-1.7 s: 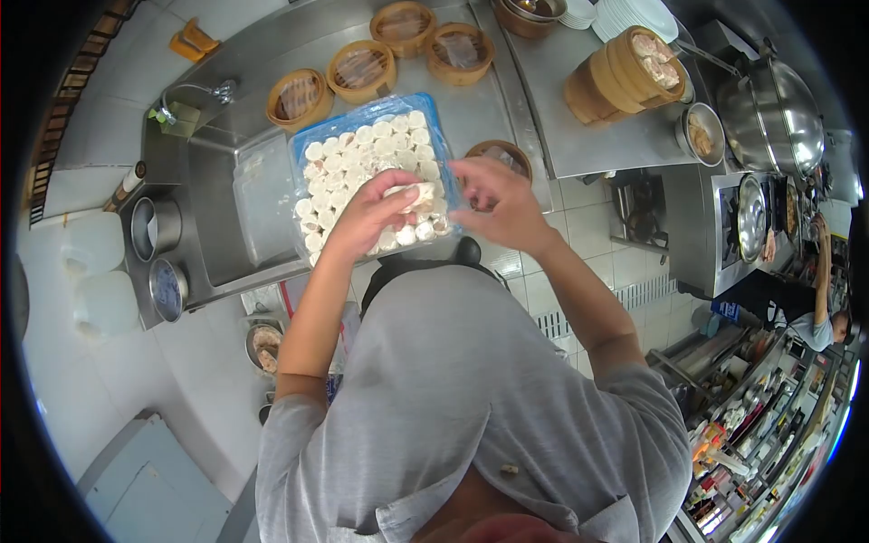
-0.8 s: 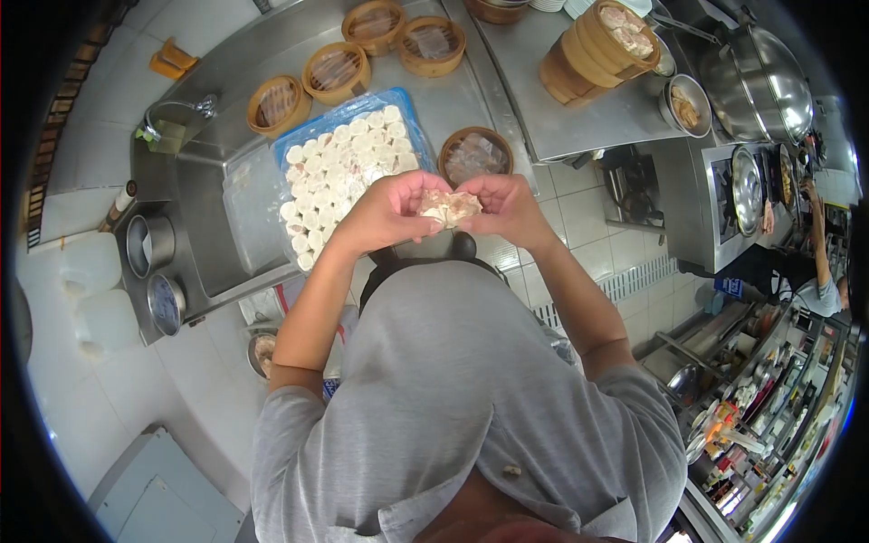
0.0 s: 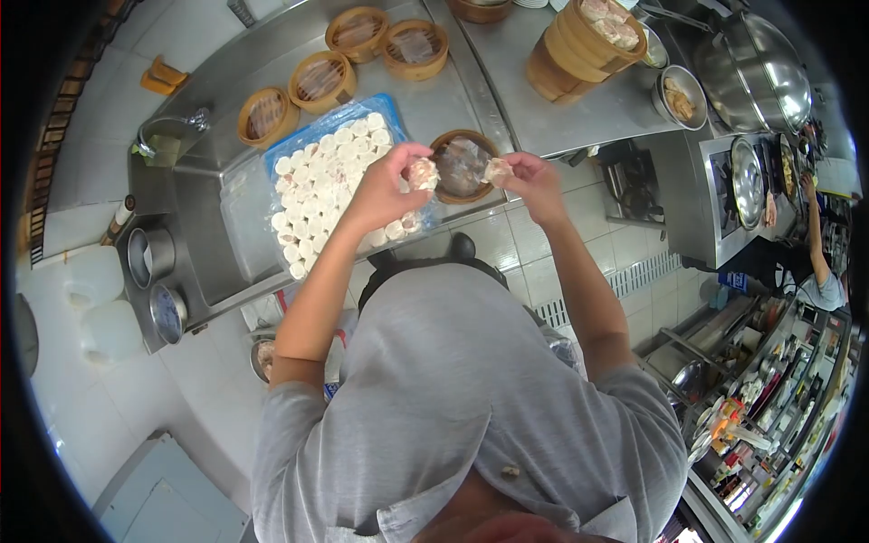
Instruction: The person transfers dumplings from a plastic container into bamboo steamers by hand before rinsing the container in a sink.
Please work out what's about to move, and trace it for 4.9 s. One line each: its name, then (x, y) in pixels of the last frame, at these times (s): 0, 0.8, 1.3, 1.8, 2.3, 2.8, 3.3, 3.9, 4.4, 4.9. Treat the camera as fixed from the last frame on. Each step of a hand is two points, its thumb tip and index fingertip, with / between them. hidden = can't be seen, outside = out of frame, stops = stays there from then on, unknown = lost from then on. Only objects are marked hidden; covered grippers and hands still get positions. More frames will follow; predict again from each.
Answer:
pork dumpling: (422, 174) (455, 150) (449, 157) (444, 165) stops
pork dumpling: (498, 172) (469, 154) (465, 151) stops
pork dumpling: hidden hidden hidden hidden hidden (273, 227) (267, 210) (479, 164) stops
left hand: (425, 194)/(427, 157) (451, 178)/(447, 159) (271, 181)/(263, 170) (304, 271)/(283, 254) (300, 274)/(279, 254) (303, 276)/(278, 254) (309, 273)/(288, 252) (303, 268)/(289, 253) (298, 259)/(285, 247) (298, 242)/(286, 232)
right hand: (496, 181)/(497, 162) (466, 159)/(470, 142) (411, 150)/(418, 127) (324, 219)/(324, 197) (265, 234)/(275, 215) (258, 243)/(269, 222) (260, 235)/(263, 226) (465, 178)/(469, 153) (461, 173)/(466, 151) (328, 233)/(319, 211)

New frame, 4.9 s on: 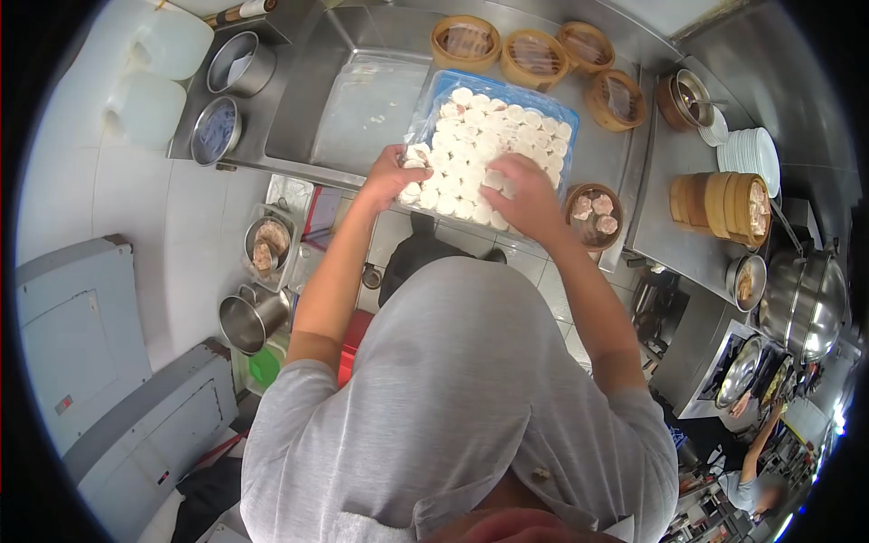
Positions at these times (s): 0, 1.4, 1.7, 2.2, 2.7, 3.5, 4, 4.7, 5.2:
bamboo steamer basket: (592, 217) (592, 217) (592, 217) (592, 217) (592, 217) (596, 219) (766, 228) (772, 215) (771, 214)
pork dumpling: (418, 153) (465, 138) (553, 179) (595, 231) (594, 231) (593, 232) hidden hidden hidden
pork dumpling: (410, 191) (436, 151) (515, 184) (493, 194) (513, 204) (477, 195) (480, 189) (545, 224) (475, 200)
pork dumpling: hidden hidden (521, 170) (507, 179) (530, 192) (493, 183) (497, 176) (550, 199) (479, 175)
left hand: (428, 170)/(414, 151) (456, 167)/(451, 106) (528, 204)/(544, 167) (515, 169)/(528, 175) (540, 170)/(560, 195) (505, 173)/(517, 184) (508, 170)/(522, 178) (567, 199)/(578, 199) (487, 167)/(504, 164)
right hand: (487, 191)/(494, 167) (467, 140)/(464, 124) (577, 177)/(565, 168) (589, 231)/(609, 234) (578, 241)/(595, 211) (592, 259)/(606, 249) (753, 269)/(765, 269) (771, 250)/(782, 247) (636, 93)/(633, 78)

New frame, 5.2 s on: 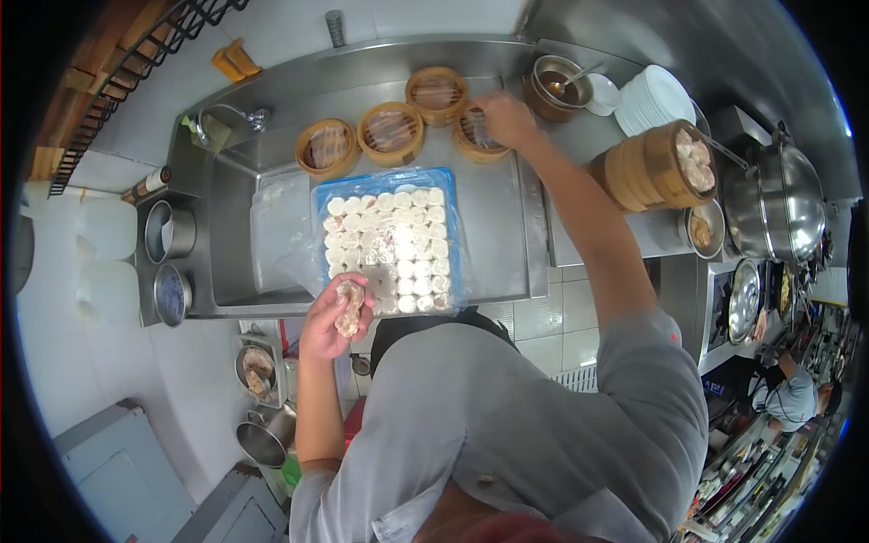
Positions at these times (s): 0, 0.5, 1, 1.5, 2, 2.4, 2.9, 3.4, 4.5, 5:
bamboo steamer basket: (482, 132) (489, 174) (499, 241) stops
pork dumpling: (348, 323) (343, 318) (434, 290) (465, 274) (482, 243) (488, 234) (494, 226) stops
pork dumpling: (350, 295) (345, 292) (458, 270) (491, 276) (530, 247) (508, 231) stops
left hand: (341, 297)/(361, 281) (348, 309)/(356, 266) (452, 282)/(484, 259) (475, 296)/(480, 272) (491, 258)/(491, 237) (494, 230)/(498, 223) (482, 234)/(481, 215) (344, 309)/(326, 292) (339, 291)/(347, 282) (344, 281)/(353, 272)
right hand: (489, 120)/(481, 106) (495, 209)/(496, 205) (479, 296)/(473, 256) (492, 295)/(490, 272) (530, 259)/(538, 239) (515, 243)/(515, 227) (510, 244)/(510, 218) (451, 277)/(459, 262) (470, 299)/(466, 306) (466, 303)/(464, 312)

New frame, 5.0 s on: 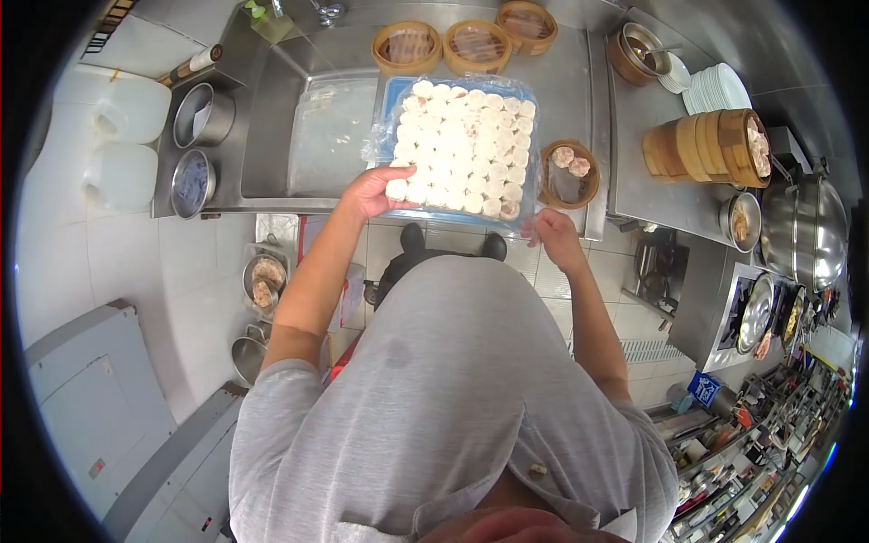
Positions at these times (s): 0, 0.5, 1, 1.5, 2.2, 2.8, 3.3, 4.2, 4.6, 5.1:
pork dumpling: hidden hidden hidden hidden hidden hidden (392, 181) (506, 177) (519, 164) (532, 167)
pork dumpling: hidden hidden hidden hidden hidden hidden (371, 198) (488, 176) (508, 149) (509, 154)
pork dumpling: hidden hidden (399, 183) (392, 180) (389, 173) (384, 162) (370, 171) (471, 165) (482, 138) (487, 143)
left hand: (415, 168)/(421, 166) (407, 172)/(415, 160) (402, 171)/(421, 159) (396, 165)/(405, 159) (396, 155)/(403, 162) (384, 143)/(398, 151) (374, 183)/(382, 158) (486, 149)/(490, 134) (468, 145)/(474, 117) (494, 171)/(505, 153)
right hand: (536, 220)/(530, 229) (534, 223)/(528, 231) (530, 227)/(528, 232) (537, 221)/(541, 219) (405, 185)/(413, 151) (400, 167)/(407, 157) (393, 208)/(402, 171) (518, 155)/(519, 151) (525, 148)/(519, 147) (528, 177)/(525, 156)

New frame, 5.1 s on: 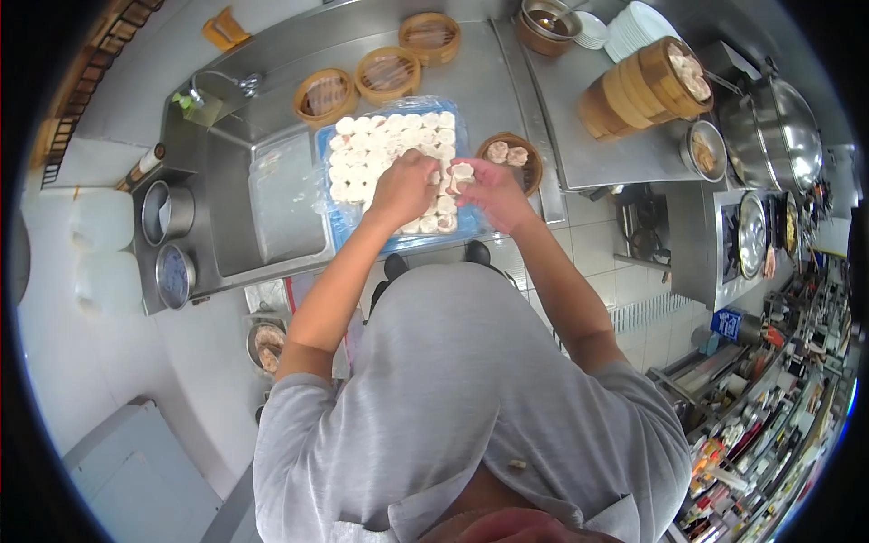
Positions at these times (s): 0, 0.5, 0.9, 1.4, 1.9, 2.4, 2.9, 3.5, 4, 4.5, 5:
pork dumpling: (462, 174) (529, 176) (516, 178) (517, 178) (517, 178) (517, 178) (517, 178) (517, 178) (517, 178) hidden hidden
pork dumpling: (433, 169) (435, 173) (437, 176) (475, 208) (474, 220) (520, 183) (496, 175) (500, 175) (500, 175) hidden hidden
pork dumpling: (414, 165) (420, 169) (425, 172) (454, 202) (448, 215) (396, 211) (360, 204) (316, 179) (305, 96) (302, 92) (300, 87)
pork dumpling: hidden hidden hidden (390, 179) (390, 179) (390, 179) (390, 179) (390, 179) (378, 166) (317, 78) (314, 78)
left hand: (429, 188)/(433, 169) (430, 191)/(427, 162) (429, 182)/(426, 156) (463, 211)/(472, 179) (445, 216)/(460, 199) (399, 222)/(406, 191) (371, 216)/(371, 186) (330, 189)/(327, 162) (305, 98)/(300, 87) (308, 95)/(307, 83) (298, 97)/(286, 90)
right hand: (458, 185)/(451, 166) (529, 184)/(534, 169) (518, 186)/(527, 172) (468, 233)/(472, 195) (479, 236)/(470, 217) (524, 201)/(524, 181) (508, 175)/(502, 165) (398, 190)/(381, 165) (374, 174)/(369, 157) (324, 77)/(316, 72) (323, 80)/(315, 67)

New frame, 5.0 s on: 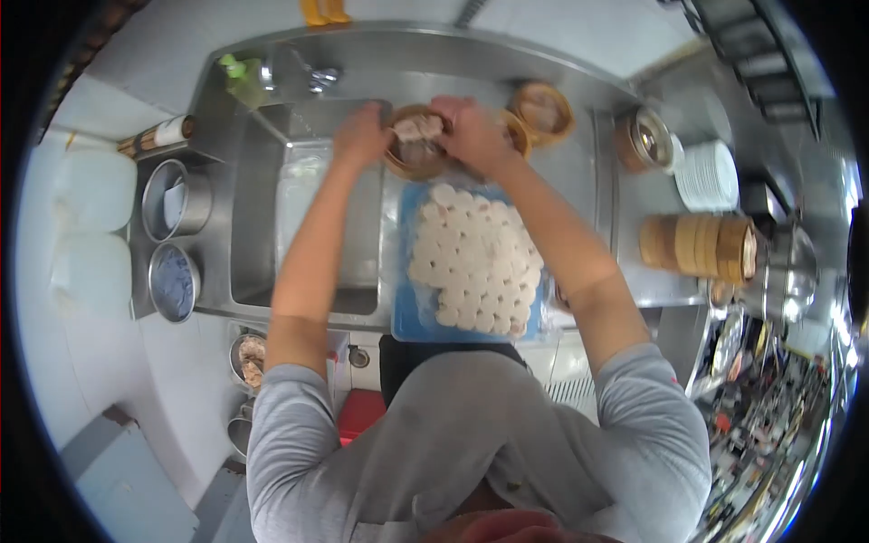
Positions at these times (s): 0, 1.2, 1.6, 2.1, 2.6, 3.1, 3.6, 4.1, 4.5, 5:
bamboo steamer basket: (418, 141) (594, 264) stops
slab of dumplings on plastic film: (477, 259) (477, 259) (477, 259) (477, 259) (484, 267) (492, 272) (497, 273) (502, 273) (505, 280) (523, 297)
pork dumpling: (407, 129) (598, 257) stops
pork dumpling: (429, 126) (615, 262) stops
clump of dumplings: hidden hidden hidden (521, 327) (519, 329) (527, 328) (535, 331) (539, 324) (540, 326) (571, 335)
left hand: (387, 130)/(374, 113) (587, 263)/(575, 265) (588, 258)/(571, 252) (437, 311)/(431, 299) (455, 314)/(447, 303) (471, 310)/(465, 302) (474, 309)/(475, 293) (466, 309)/(474, 289) (473, 315)/(471, 296) (484, 336)/(471, 306)
right hand: (439, 134)/(435, 113) (582, 298)/(603, 280) (580, 311)/(594, 295) (548, 343)/(552, 327) (528, 322)/(525, 317) (530, 307)/(524, 306) (543, 307)/(525, 298) (547, 309)/(525, 295) (539, 309)/(528, 308) (570, 325)/(559, 314)

